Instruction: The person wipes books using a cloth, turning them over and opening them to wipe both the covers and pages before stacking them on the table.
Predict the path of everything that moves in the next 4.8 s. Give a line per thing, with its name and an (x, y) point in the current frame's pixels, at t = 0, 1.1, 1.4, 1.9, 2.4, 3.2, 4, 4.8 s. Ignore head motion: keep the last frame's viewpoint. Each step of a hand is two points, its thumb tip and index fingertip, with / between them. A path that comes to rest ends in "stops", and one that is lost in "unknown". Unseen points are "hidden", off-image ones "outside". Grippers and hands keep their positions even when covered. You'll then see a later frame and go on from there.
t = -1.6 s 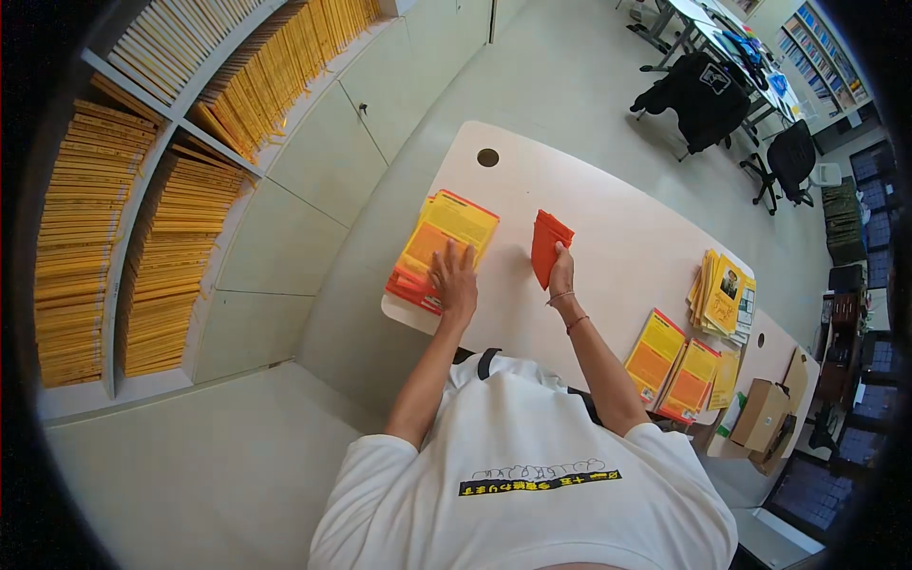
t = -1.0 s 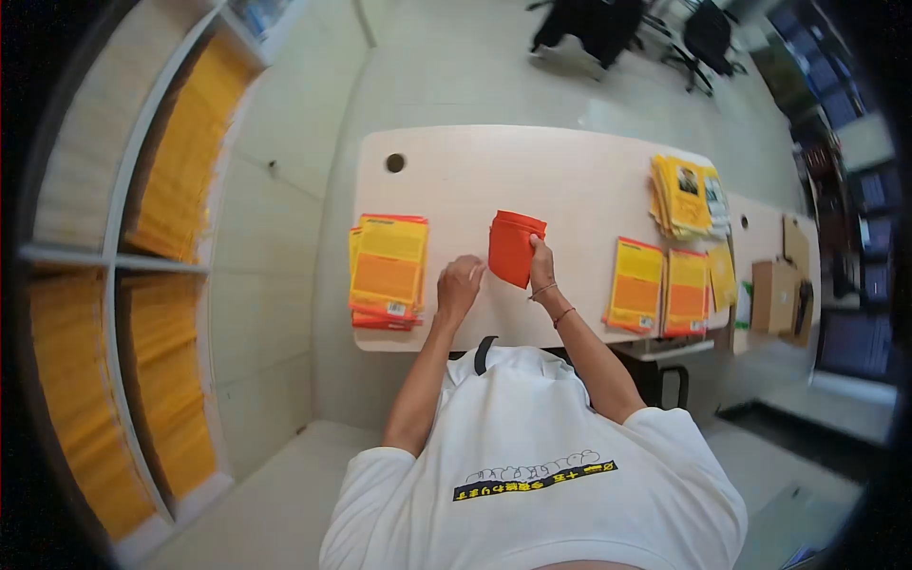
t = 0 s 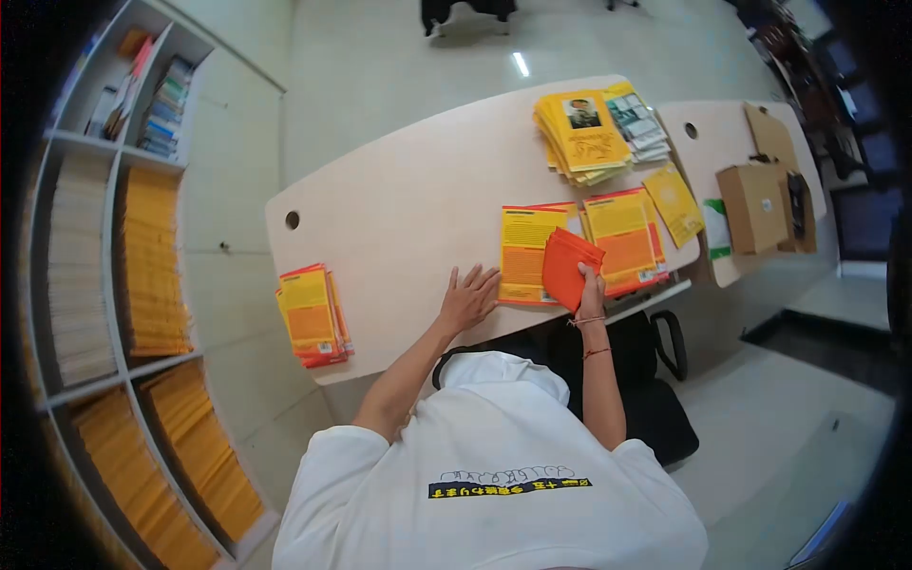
orange-red cloth: (569, 268) (554, 258) (507, 243) (447, 271) stops
yellow and orange book: (533, 255) (468, 234) (433, 256) (430, 245) stops
yellow and orange book with white sticker: hidden (551, 246) (551, 246) (551, 246) (551, 253) (511, 255) (529, 255) (543, 260)
left hand: (497, 303)/(500, 273) (448, 253)/(445, 248) (416, 286)/(394, 271) (436, 298)/(416, 269) (529, 285)/(524, 262) (507, 250)/(537, 248) (462, 247)/(502, 235) (524, 269)/(510, 248)
right hand: (583, 267)/(576, 267) (572, 251)/(561, 250) (521, 236)/(513, 237) (464, 301)/(458, 270) (576, 282)/(590, 266) (520, 286)/(515, 262) (529, 291)/(522, 243) (567, 262)/(566, 254)

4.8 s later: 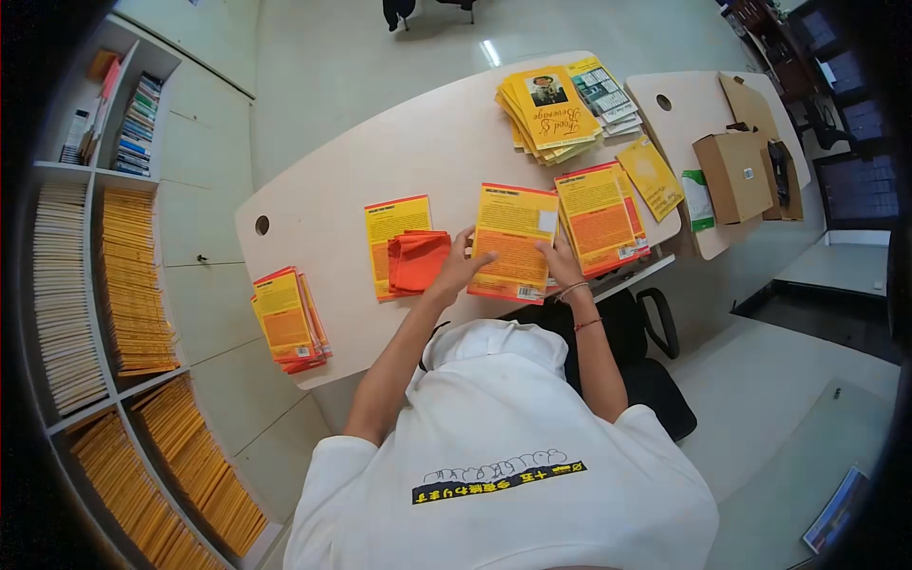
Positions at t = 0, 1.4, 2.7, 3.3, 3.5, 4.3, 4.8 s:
orange-red cloth: (418, 261) (418, 261) (403, 257) (386, 260) (381, 255) (415, 196) (395, 292)
left hand: (494, 254)/(479, 233) (253, 566)/(233, 531) unknown
right hand: (540, 244)/(538, 235) (501, 250)/(512, 229) (399, 293)/(393, 256) (387, 288)/(369, 251) (386, 287)/(362, 253) (408, 222)/(397, 194) (393, 324)/(373, 299)

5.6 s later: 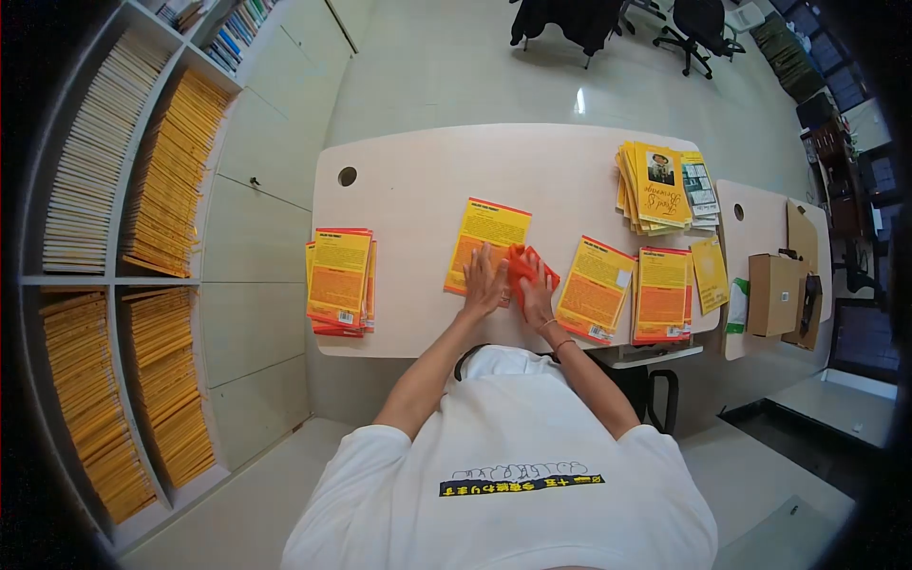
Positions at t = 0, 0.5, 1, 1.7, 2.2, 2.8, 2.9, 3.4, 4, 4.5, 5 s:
orange-red cloth: (530, 275) (526, 256) (513, 265) (532, 228) (563, 228) (658, 257) (672, 273) (698, 313) (699, 302) (689, 322) (687, 326)
yellow and orange book: (486, 248) (482, 242) (488, 250) (504, 279) (524, 281) (613, 296) (620, 299) (652, 329) (634, 320) (642, 305) (643, 306)
left hand: (510, 264)/(487, 244) (505, 274)/(485, 242) (507, 282)/(508, 262) (494, 286)/(503, 261) (526, 266)/(538, 250) (618, 284)/(636, 274) (624, 295)/(640, 286) (659, 320)/(675, 311) (645, 288)/(652, 284) (652, 269)/(655, 265) (663, 279)/(666, 266)
right hand: (514, 294)/(514, 268) (511, 274)/(514, 251) (510, 285)/(517, 256) (547, 228)/(528, 224) (575, 238)/(562, 222) (658, 277)/(658, 251) (667, 293)/(672, 264) (687, 331)/(700, 304) (705, 308)/(694, 298) (695, 316)/(679, 305) (686, 326)/(681, 312)

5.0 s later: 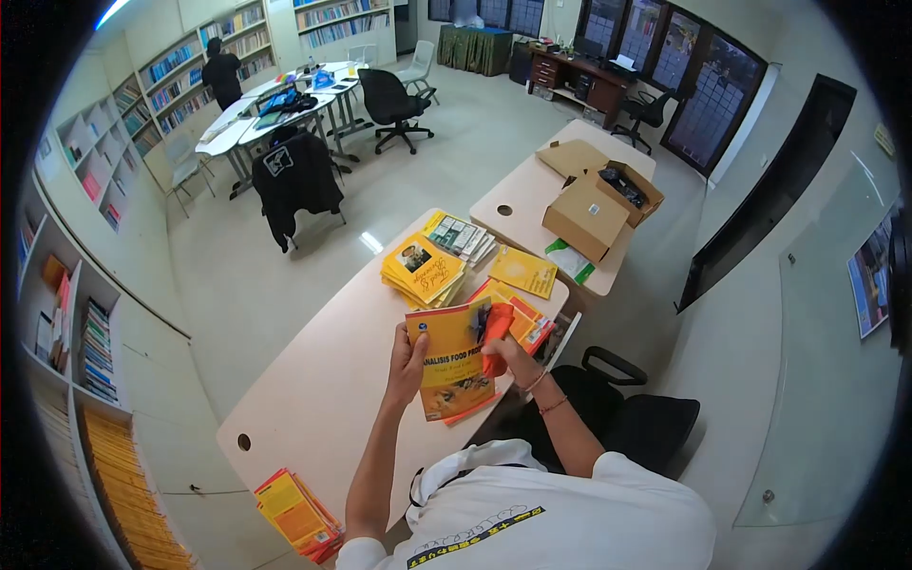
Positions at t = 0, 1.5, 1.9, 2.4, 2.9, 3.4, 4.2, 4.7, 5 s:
orange-red cloth: (496, 335) (504, 338) (505, 335) (458, 358) (392, 413) (404, 357) (347, 402) (369, 408) (385, 392)
yellow and orange book: (450, 361) (461, 346) (466, 366) (383, 344) (327, 364) (341, 396) (350, 410) (343, 430) (358, 424)
left hand: (429, 337)/(425, 328) (449, 333)/(431, 314) (456, 351)/(439, 333) (358, 344)/(340, 338) (298, 381)/(290, 384) (313, 404)/(302, 404) (326, 412)/(332, 400) (306, 426)/(318, 417) (324, 424)/(325, 423)
right hand: (492, 337)/(483, 333) (491, 345)/(495, 339) (489, 337)/(496, 333) (444, 364)/(450, 359) (389, 389)/(387, 401) (407, 339)/(400, 347) (354, 427)/(336, 392) (362, 397)/(353, 407) (379, 383)/(370, 392)

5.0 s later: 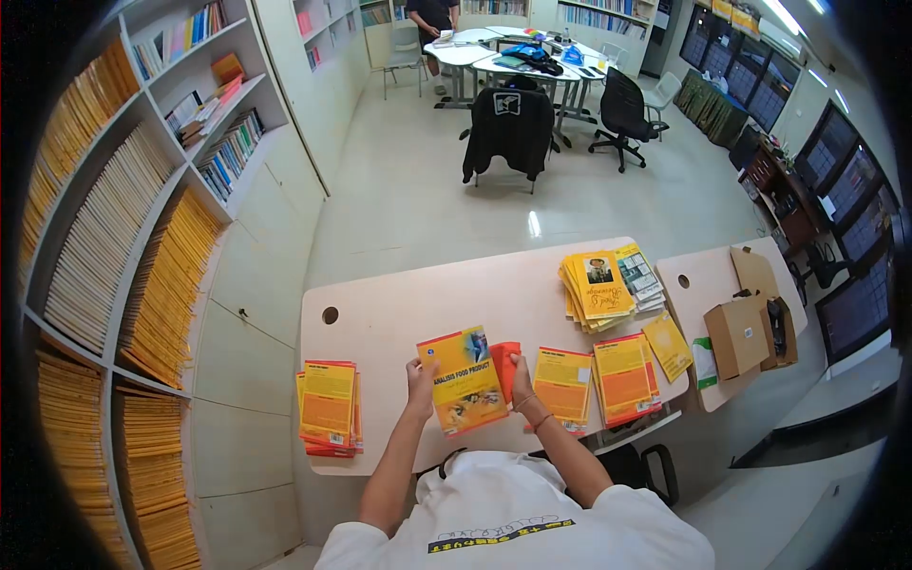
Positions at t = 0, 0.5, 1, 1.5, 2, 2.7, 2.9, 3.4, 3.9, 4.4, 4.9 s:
orange-red cloth: (504, 368) (472, 402) (456, 355) (468, 406) (441, 366) (461, 423) (448, 433) (443, 409) (450, 349) (481, 403) (502, 383)
left hand: (434, 359)/(431, 357) (456, 428)/(412, 395) (455, 426)/(405, 395) (444, 425)/(404, 393) (435, 435)/(403, 405) (429, 422)/(403, 404) (426, 421)/(403, 405) (441, 433)/(403, 406) (442, 431)/(402, 405) (446, 416)/(408, 398) (440, 382)/(428, 378)
right hand: (506, 358)/(491, 359) (466, 420)/(456, 396) (438, 380)/(431, 357) (465, 433)/(449, 411) (430, 395)/(421, 370) (457, 452)/(437, 434) (454, 456)/(431, 444) (445, 435)/(423, 417) (435, 370)/(431, 344) (474, 431)/(462, 407) (491, 385)/(496, 371)

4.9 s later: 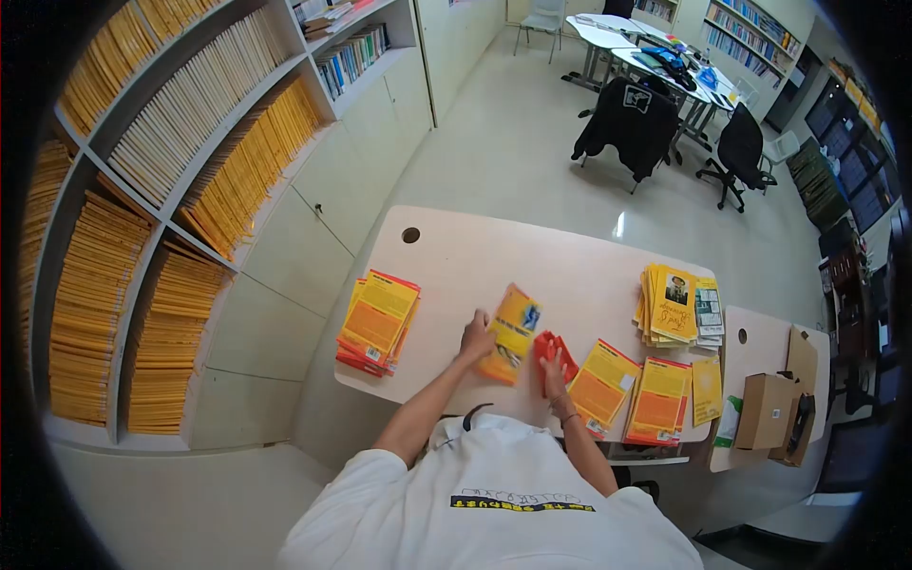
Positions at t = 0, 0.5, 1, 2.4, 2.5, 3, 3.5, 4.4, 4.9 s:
orange-red cloth: (553, 359) (576, 321) (523, 350) (488, 355) (482, 367) (525, 346) (559, 361) (501, 345) (545, 310)
yellow and orange book: (509, 333) (501, 340) (551, 334) (551, 334) (551, 334) (551, 334) (560, 335) (508, 325) (508, 325)
left hand: (497, 336)/(487, 327) (497, 374)/(504, 360) (482, 365)/(446, 327) (470, 343)/(444, 328) (468, 342)/(444, 329) (478, 348)/(455, 322) (523, 360)/(518, 334) (475, 362)/(473, 338) (480, 358)/(473, 336)
right hand: (543, 357)/(551, 345) (577, 314)/(571, 310) (507, 373)/(505, 345) (477, 379)/(466, 357) (477, 392)/(463, 372) (519, 369)/(518, 347) (547, 382)/(554, 359) (498, 372)/(491, 347) (537, 331)/(536, 308)

